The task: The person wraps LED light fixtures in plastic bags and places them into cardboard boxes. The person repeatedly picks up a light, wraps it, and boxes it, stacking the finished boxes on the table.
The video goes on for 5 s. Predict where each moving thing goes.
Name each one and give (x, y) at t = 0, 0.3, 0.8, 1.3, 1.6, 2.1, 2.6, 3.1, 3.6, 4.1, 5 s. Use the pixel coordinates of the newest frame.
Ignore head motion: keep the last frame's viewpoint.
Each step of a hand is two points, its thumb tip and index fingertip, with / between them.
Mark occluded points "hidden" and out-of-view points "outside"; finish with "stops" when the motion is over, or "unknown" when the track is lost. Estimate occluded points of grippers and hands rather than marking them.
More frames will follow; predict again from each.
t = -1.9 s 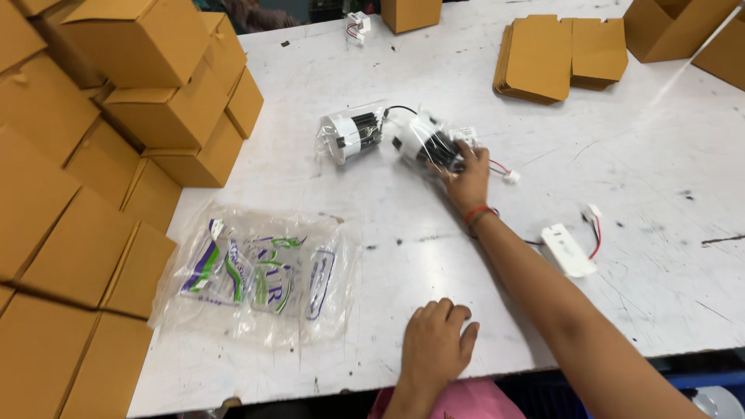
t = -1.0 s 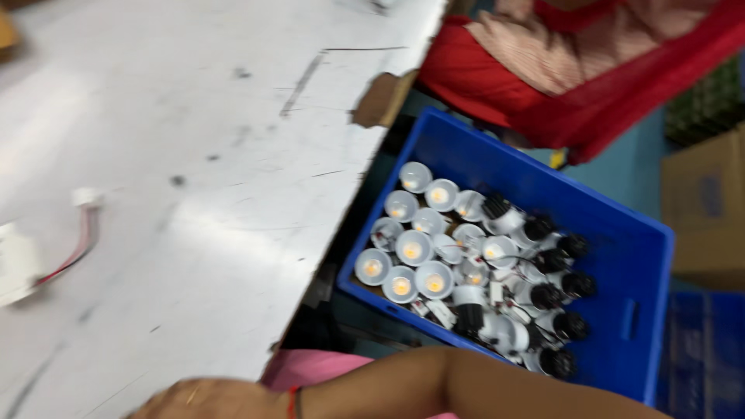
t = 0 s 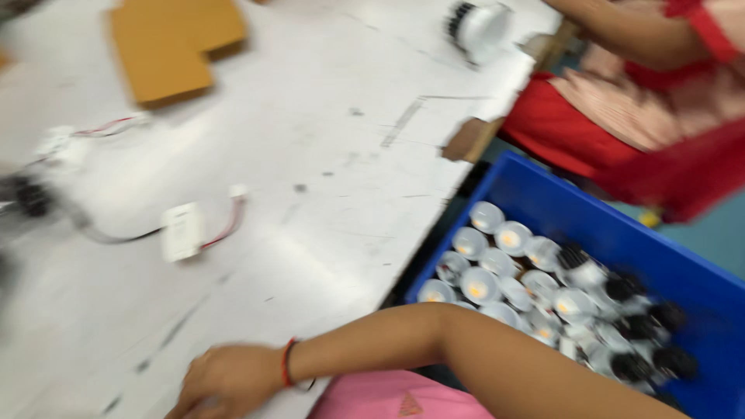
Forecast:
right hand: (199, 413)/(198, 402) (158, 374)/(146, 360) (260, 111)/(269, 110) (136, 296)/(120, 266) (98, 282)/(90, 266) (108, 293)/(106, 278) stops

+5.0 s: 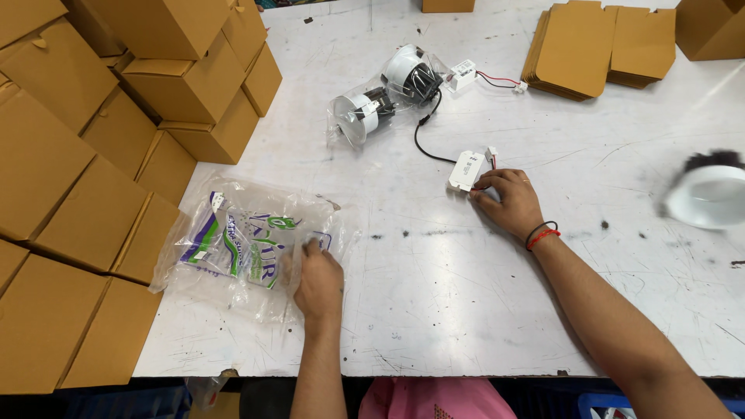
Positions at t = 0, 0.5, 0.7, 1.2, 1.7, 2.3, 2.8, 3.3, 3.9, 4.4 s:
printed plastic packet of bags: (253, 247) (257, 244) (270, 237) (295, 266) stops
clear plastic bag: hidden hidden hidden (397, 306) (439, 299) (449, 302) (443, 300) (455, 229) (447, 230) (452, 219)
left hand: (324, 252)/(317, 246) (323, 239)/(314, 241) (339, 243)/(333, 238) (371, 252)/(379, 271) (408, 253)/(400, 279) (405, 256)/(398, 281) (411, 261)/(402, 284) (412, 329)/(416, 325) (381, 325)/(379, 312) (380, 330)/(395, 293)
right hand: (475, 196)/(479, 188) (475, 195)/(478, 187) (482, 186)/(487, 177) (437, 285)/(398, 256) (458, 229)/(450, 230) (468, 220)/(462, 223) (455, 241)/(443, 245) (506, 188)/(491, 193) (501, 191)/(487, 195) (501, 189)/(485, 194)

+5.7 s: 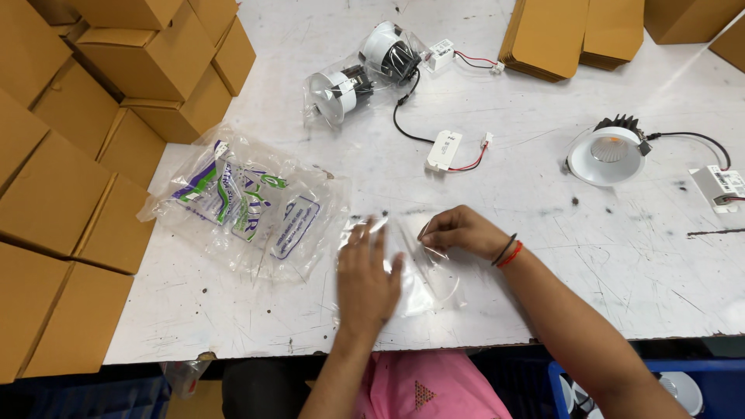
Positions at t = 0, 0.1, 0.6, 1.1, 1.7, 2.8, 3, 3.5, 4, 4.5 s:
clear plastic bag: (398, 263) (394, 276) (377, 281) (368, 282) (344, 300) (351, 295) stops
left hand: (401, 255)/(382, 227) (416, 259)/(400, 228) (397, 257)/(379, 224) (423, 287)/(392, 224) (443, 297)/(380, 225) (395, 256)/(379, 232) (386, 253)/(377, 231) (380, 253)/(379, 234) (374, 252)/(379, 241) (395, 258)/(389, 258)
right hand: (427, 241)/(424, 244) (418, 242)/(422, 254) (410, 273)/(393, 245) (412, 273)/(389, 246) (402, 286)/(380, 269) (406, 258)/(393, 252) (410, 268)/(390, 256) (395, 262)/(406, 276) (391, 263)/(410, 275) (394, 274)/(408, 274)

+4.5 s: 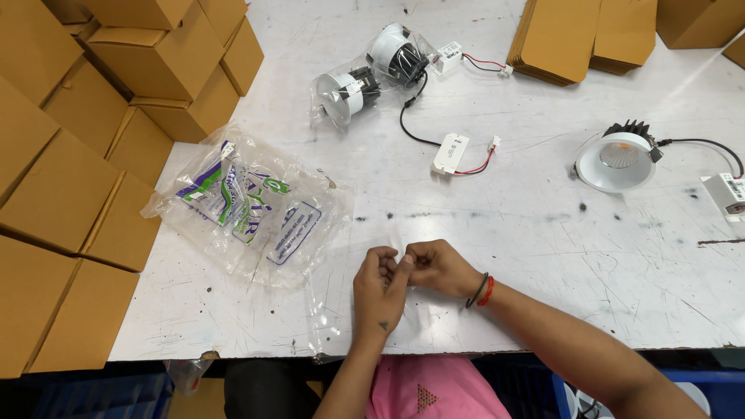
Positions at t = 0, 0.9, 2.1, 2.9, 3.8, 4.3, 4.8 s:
white LED downlight with driver: (617, 158) (617, 158) (617, 158) (617, 158) (500, 241) (514, 269) (449, 293)
clear plastic bag: (353, 291) (387, 273) (357, 274) (374, 268) (350, 264) (352, 270) (353, 277)
left hand: (404, 258)/(397, 258) (373, 264)/(365, 273) (409, 279)/(409, 266) (394, 286)/(400, 272) (396, 271)/(399, 252) (417, 274)/(420, 252) (411, 272)/(418, 254)
right hand: (401, 274)/(415, 274) (420, 237)/(426, 237) (393, 302)/(377, 275) (433, 338)/(420, 326) (512, 270)/(501, 209) (507, 309)/(529, 247) (455, 329)/(462, 267)

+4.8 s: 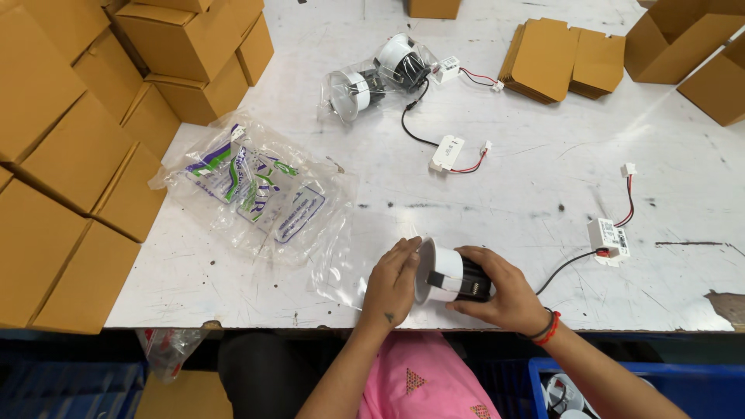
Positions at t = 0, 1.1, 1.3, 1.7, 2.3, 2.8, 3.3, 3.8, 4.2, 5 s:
white LED downlight with driver: (448, 274) (434, 257) (412, 276) (403, 269) (398, 261) (419, 233) (412, 219) (410, 218) (419, 197) (400, 223)
clear plastic bag: (359, 258) (376, 217) (364, 239) (374, 250) (384, 253) (414, 234) (410, 221) (405, 217) (414, 202) (396, 225)
left hand: (413, 254)/(419, 241) (434, 261)/(429, 237) (423, 263)/(423, 244) (421, 271)/(421, 243) (436, 278)/(442, 267) (449, 276)/(450, 260) (426, 274)/(427, 268) (454, 308)/(450, 301) (398, 231)/(370, 220) (438, 248)/(375, 214)
right hand: (452, 308)/(460, 250) (429, 282)/(440, 243) (420, 309)/(428, 265) (415, 307)/(412, 276) (421, 306)/(433, 271) (441, 273)/(451, 243) (438, 249)/(454, 228) (402, 257)/(420, 192) (425, 235)/(414, 204) (409, 274)/(408, 213)

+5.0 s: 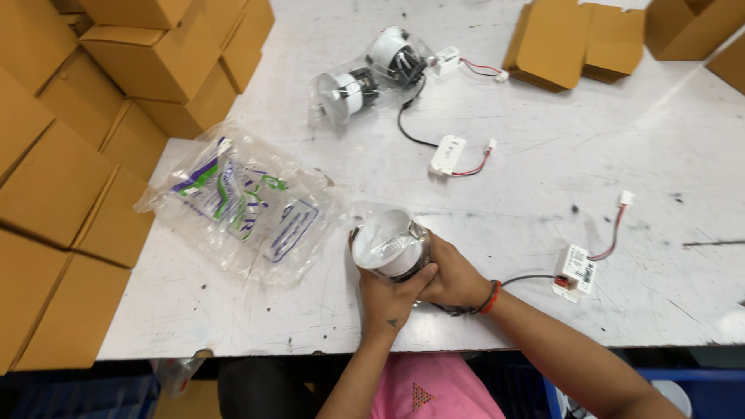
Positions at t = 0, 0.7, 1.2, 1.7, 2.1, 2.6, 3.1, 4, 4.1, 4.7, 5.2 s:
white LED downlight with driver: (390, 244) (406, 249) (423, 241) (421, 235) (413, 202) (419, 182) (517, 209) (581, 210) (585, 208) (582, 282) (377, 275)
clear plastic bag: (389, 241) (407, 244) (423, 238) (422, 232) (414, 200) (420, 180) (518, 207) (584, 212) (588, 209) (591, 283) (378, 267)
open brown cardboard box: (729, 62) (729, 62) (729, 62) (729, 62) (729, 62) (729, 62) (729, 62) outside outside (641, 109) (424, 200)
left hand: (435, 266)/(367, 229) (439, 281)/(358, 234) (450, 276)/(385, 226) (451, 264)/(417, 238) (445, 233)/(412, 213) (444, 215)/(409, 190) (527, 244)/(504, 209) (566, 230)/(552, 186) (574, 230)/(555, 186) (556, 314)/(538, 251) (427, 329)/(414, 291)
right hand: (405, 293)/(403, 227) (435, 284)/(415, 224) (577, 141)/(550, 143) (481, 178)/(494, 160) (489, 158)/(501, 148) (510, 137)/(519, 136) (673, 79)/(712, 79) (740, 71)/outside (742, 90)/outside (560, 198)/(569, 184) (464, 267)/(454, 232)

